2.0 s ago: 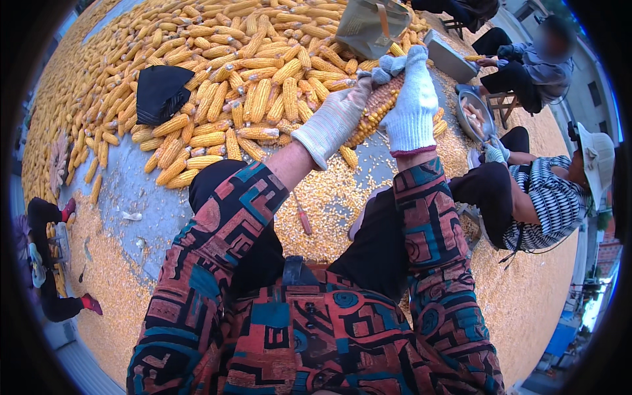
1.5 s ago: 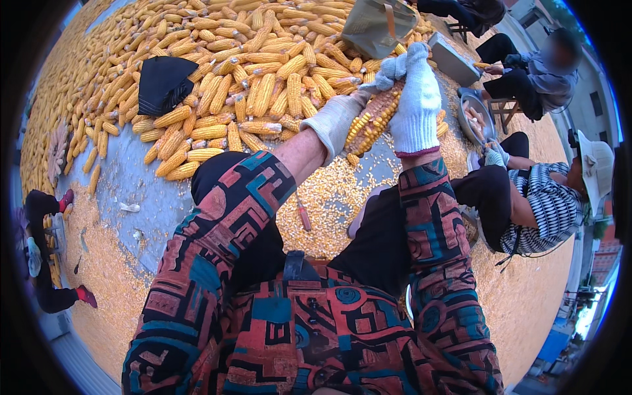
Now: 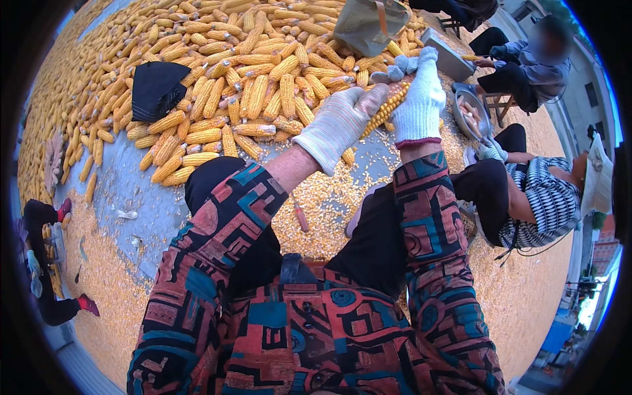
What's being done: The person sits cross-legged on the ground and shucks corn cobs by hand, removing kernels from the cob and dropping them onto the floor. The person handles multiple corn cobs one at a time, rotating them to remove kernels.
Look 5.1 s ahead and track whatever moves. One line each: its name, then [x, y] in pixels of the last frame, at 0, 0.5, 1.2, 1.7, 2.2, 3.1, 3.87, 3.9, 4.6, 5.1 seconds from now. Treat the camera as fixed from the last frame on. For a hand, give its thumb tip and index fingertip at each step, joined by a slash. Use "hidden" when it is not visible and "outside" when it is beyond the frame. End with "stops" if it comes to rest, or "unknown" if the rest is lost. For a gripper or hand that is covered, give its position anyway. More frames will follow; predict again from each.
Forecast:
partly shelled corn cob: [386, 106] [372, 112] [362, 112] [316, 167] [310, 186] [307, 182] [314, 177] [314, 176] [309, 182] [320, 188]
left hand: [383, 95]/[374, 100] [358, 95]/[366, 104] [355, 100]/[365, 127] [302, 155]/[316, 180] [297, 175]/[317, 197] [293, 173]/[309, 190] [302, 187]/[304, 192] [302, 186]/[305, 190] [298, 175]/[311, 193] [311, 185]/[315, 194]
right hand: [434, 49]/[411, 62] [420, 39]/[399, 59] [410, 52]/[372, 62] [320, 144]/[319, 156] [326, 174]/[318, 181] [306, 187]/[310, 188] [308, 181]/[319, 195] [307, 181]/[319, 193] [317, 180]/[314, 186] [315, 167]/[335, 172]

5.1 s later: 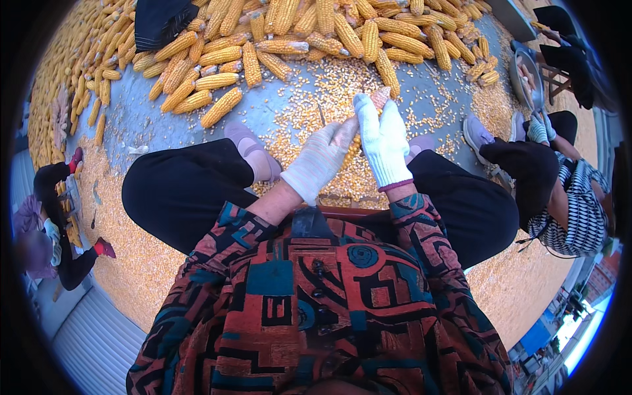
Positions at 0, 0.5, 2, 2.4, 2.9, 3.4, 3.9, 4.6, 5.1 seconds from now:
partly shelled corn cob: [362, 126] [341, 110] [322, 126] [317, 125] [309, 126] [316, 128] [309, 125] [306, 125] [297, 118]
left hand: [353, 123]/[355, 132] [331, 100]/[347, 130] [325, 79]/[322, 95] [296, 60]/[300, 83] [284, 56]/[287, 85] [297, 55]/[295, 85] [301, 60]/[297, 88] [277, 55]/[278, 83] [261, 53]/[264, 79]
right hand: [360, 100]/[381, 108] [367, 105]/[372, 103] [336, 118]/[326, 123] [344, 120]/[329, 121] [328, 135]/[318, 132] [340, 123]/[323, 133] [317, 131]/[317, 140] [347, 121]/[350, 118] [329, 138]/[322, 144]

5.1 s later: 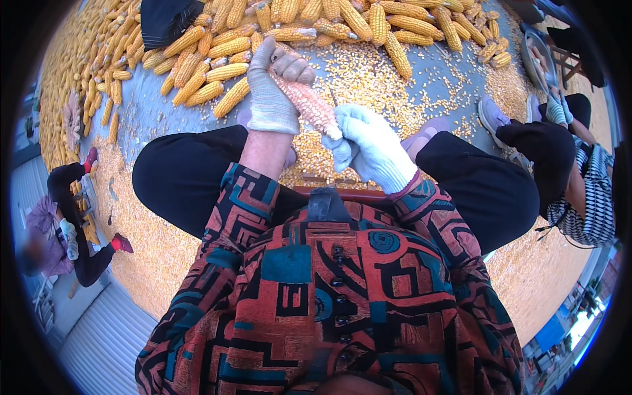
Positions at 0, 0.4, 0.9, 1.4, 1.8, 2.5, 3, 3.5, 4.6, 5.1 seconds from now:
partly shelled corn cob: [305, 101] [314, 101] [546, 173] [478, 235] hidden hidden hidden hidden hidden hidden
left hand: [264, 39]/[268, 64] [289, 42]/[297, 63] [264, 48]/[274, 57] [266, 48]/[274, 60] [215, 35]/[225, 50] [217, 121]/[221, 123] [237, 89]/[235, 93] [246, 93]/[239, 96] [231, 66]/[221, 65] [239, 58]/[228, 58]
right hand: [337, 117]/[330, 124] [328, 119]/[321, 125] [554, 204]/[528, 171] [495, 255]/[489, 242] [568, 191]/[558, 163] [364, 149]/[373, 144] [363, 155]/[375, 157] [355, 146]/[370, 146] [351, 143]/[363, 145] [350, 143]/[361, 145]

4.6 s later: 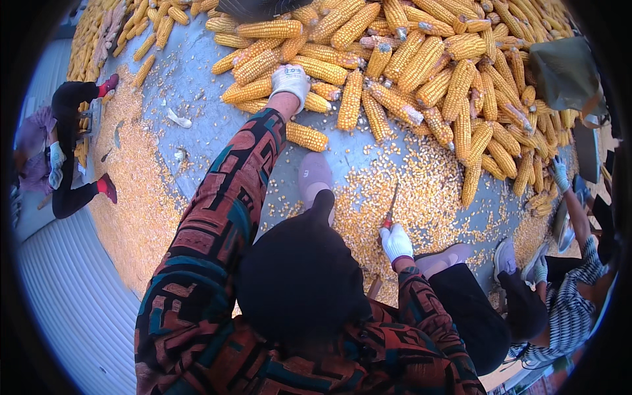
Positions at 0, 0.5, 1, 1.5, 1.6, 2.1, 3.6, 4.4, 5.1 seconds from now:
red-handled screwdriver: [390, 211] [389, 213] [389, 211] [389, 212] [389, 213] [390, 214] [388, 216] [401, 246] [392, 256]
short corn cob piece: [295, 77] [311, 80] hidden hidden hidden [363, 162] [375, 197] [382, 203] [383, 207]
short corn cob piece: [326, 91] [326, 91] [333, 93] [381, 169] [384, 174] [384, 184] stops
left hand: [306, 84]/[295, 74] [321, 84]/[308, 75] [329, 102]/[327, 92] [379, 176]/[370, 155] [382, 179]/[374, 161] [363, 141]/[376, 150] [363, 179]/[376, 188] [373, 187]/[387, 197] [371, 188]/[386, 199]
right hand: [383, 229]/[391, 233] [383, 229]/[391, 234] [380, 229]/[388, 233] [380, 228]/[389, 232] [380, 228]/[389, 232] [382, 225]/[388, 229] [379, 222]/[385, 220] [400, 256]/[408, 244] [392, 263]/[397, 256]

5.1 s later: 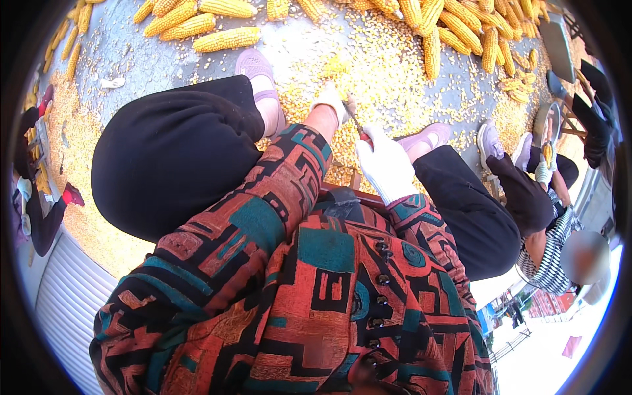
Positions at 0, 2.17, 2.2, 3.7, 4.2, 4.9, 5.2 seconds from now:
red-handled screwdriver: [359, 127] [369, 106] [369, 104] [361, 118] [354, 107] [379, 106] [379, 103]
short corn cob piece: [342, 97] [343, 93] [342, 90] hidden hidden [359, 93] [359, 93]
short corn cob piece: [335, 67] [335, 67] [335, 67] [335, 67] [335, 67] [340, 75] [342, 78]
left hand: [325, 81]/[343, 90] [333, 83]/[348, 92] [332, 82]/[347, 91] [333, 78]/[348, 88] [340, 73]/[354, 85] [349, 60]/[341, 55] [334, 55]/[335, 57]
right hand: [363, 142]/[367, 135] [363, 110]/[365, 111] [366, 111]/[367, 111] [362, 124]/[363, 123] [353, 112]/[356, 115] [382, 112]/[378, 122] [382, 111]/[376, 120]

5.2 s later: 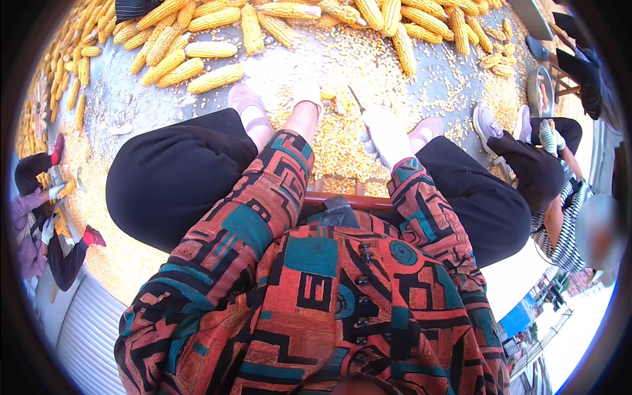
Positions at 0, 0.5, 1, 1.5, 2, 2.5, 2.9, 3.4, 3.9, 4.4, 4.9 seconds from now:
red-handled screwdriver: [361, 110] [349, 121] [344, 133] [346, 131] [357, 126] [353, 138] [354, 141] [349, 140] [349, 131] stops
short corn cob piece: [325, 95] [329, 106] [325, 109] [332, 114] [338, 118] [334, 116] hidden hidden hidden hidden hidden
left hand: [314, 75]/[317, 77] [322, 97]/[334, 103] [314, 99]/[320, 106] [317, 101]/[327, 112] [321, 108]/[332, 112] [321, 107]/[330, 105] [340, 112]/[339, 115] [329, 105]/[339, 105] [335, 104]/[347, 105] [333, 101]/[343, 108] [335, 106]/[344, 110]
right hand: [365, 116]/[363, 126] [353, 127]/[353, 134] [350, 141]/[350, 149] [349, 134]/[350, 143] [358, 139]/[362, 130] [358, 153]/[361, 137] [361, 159]/[365, 143] [353, 154]/[361, 142] [344, 138]/[354, 135] [349, 138]/[356, 133] [343, 136]/[350, 131]

